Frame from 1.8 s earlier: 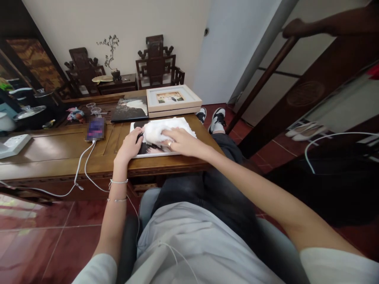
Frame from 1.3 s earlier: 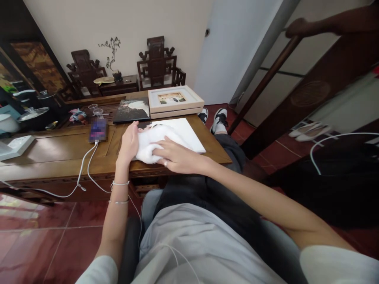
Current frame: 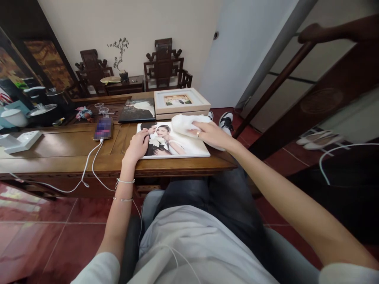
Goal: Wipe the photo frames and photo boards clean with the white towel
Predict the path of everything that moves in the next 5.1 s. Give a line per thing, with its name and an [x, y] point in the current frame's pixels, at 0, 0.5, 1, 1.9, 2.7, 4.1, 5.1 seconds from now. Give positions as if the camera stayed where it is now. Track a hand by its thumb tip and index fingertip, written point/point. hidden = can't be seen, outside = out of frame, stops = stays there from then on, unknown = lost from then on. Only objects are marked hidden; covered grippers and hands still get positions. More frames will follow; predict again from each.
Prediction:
white towel: [189, 125] [187, 135] [185, 123] [183, 123] [174, 120] [175, 150] [177, 147]
right hand: [190, 130]/[185, 131] [189, 141]/[181, 142] [185, 130]/[179, 132] [181, 129]/[175, 129] [171, 125]/[165, 125] [180, 164]/[176, 168] [183, 160]/[175, 161]

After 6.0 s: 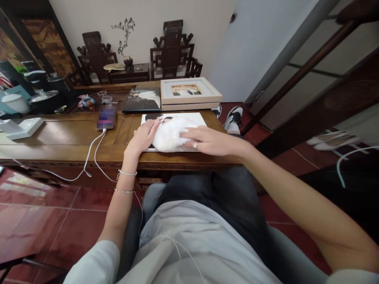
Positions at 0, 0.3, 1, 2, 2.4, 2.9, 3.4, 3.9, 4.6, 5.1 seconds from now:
white towel: [175, 135] [176, 117] [195, 115] [191, 118] [194, 131] [193, 114] [194, 127] [196, 123] [188, 110] [191, 139]
left hand: [157, 122]/[161, 124] [157, 130]/[160, 123] [156, 131]/[160, 123] [154, 131]/[159, 123] stops
right hand: [180, 143]/[176, 147] [172, 120]/[167, 123] [190, 115]/[185, 117] [192, 128]/[186, 129] [202, 141]/[201, 147] [192, 123]/[188, 124] [198, 138]/[192, 141] [192, 134]/[186, 136] [182, 120]/[177, 122] [199, 152]/[191, 156]

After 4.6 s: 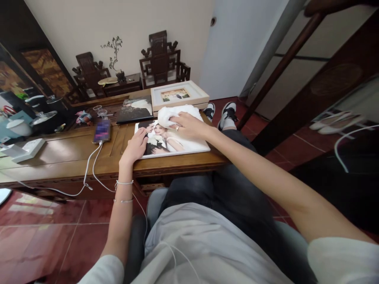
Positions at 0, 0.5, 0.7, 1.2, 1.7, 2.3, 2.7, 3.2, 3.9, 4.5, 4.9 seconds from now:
white towel: [176, 116] [180, 143] [175, 123] [178, 142] [175, 117] [173, 127] [176, 121] [172, 121] [173, 129] [173, 140] [174, 119]
right hand: [172, 126]/[168, 128] [188, 156]/[183, 160] [177, 133]/[170, 134] [180, 156]/[175, 159] [174, 127]/[168, 127] [176, 138]/[170, 141] [173, 133]/[168, 134] [175, 131]/[168, 132] [178, 140]/[172, 142] [174, 152]/[170, 156] [172, 126]/[166, 127]

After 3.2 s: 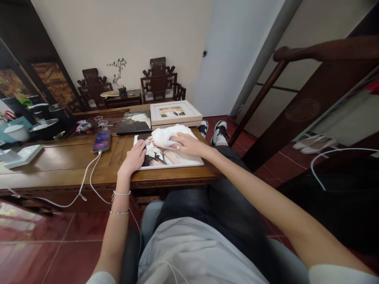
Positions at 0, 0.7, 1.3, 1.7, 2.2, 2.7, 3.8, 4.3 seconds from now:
white towel: [170, 136] [171, 143] [171, 154] [172, 135] [164, 155] [153, 132] [172, 137] [184, 157]
right hand: [172, 145]/[166, 146] [175, 154]/[170, 155] [172, 165]/[168, 169] [170, 141]/[165, 141] [169, 166]/[165, 170] [146, 132]/[142, 131] [173, 141]/[168, 141] [191, 171]/[184, 171]

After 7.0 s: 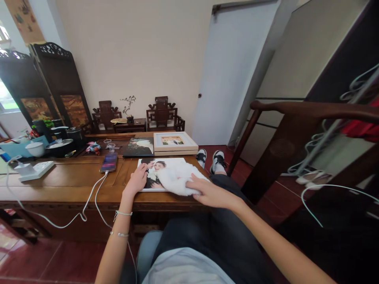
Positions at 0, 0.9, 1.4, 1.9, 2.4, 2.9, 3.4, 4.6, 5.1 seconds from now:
white towel: [180, 177] [178, 176] [169, 170] [179, 161] [168, 178] [162, 158] [184, 162] [179, 178] [179, 168]
right hand: [196, 195]/[182, 193] [195, 190]/[180, 191] [173, 184]/[159, 181] [184, 173]/[171, 169] [181, 193]/[165, 195] [162, 166]/[152, 165] [192, 174]/[179, 171] [197, 192]/[179, 193] [188, 184]/[174, 181]

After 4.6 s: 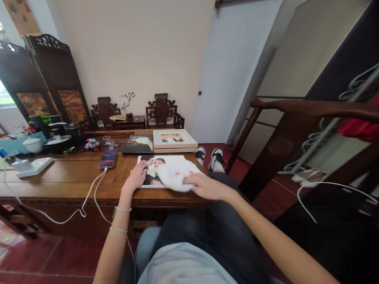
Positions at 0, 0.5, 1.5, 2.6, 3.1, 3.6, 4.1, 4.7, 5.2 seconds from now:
white towel: [178, 174] [179, 165] [180, 181] [179, 170] [173, 159] [168, 165] [168, 165] [164, 155] [169, 182]
right hand: [196, 188]/[178, 189] [187, 180]/[173, 178] [195, 198]/[180, 199] [192, 184]/[182, 186] [181, 166]/[172, 166] [177, 174]/[167, 176] [172, 176]/[162, 178] [163, 164]/[154, 165] [178, 198]/[161, 198]

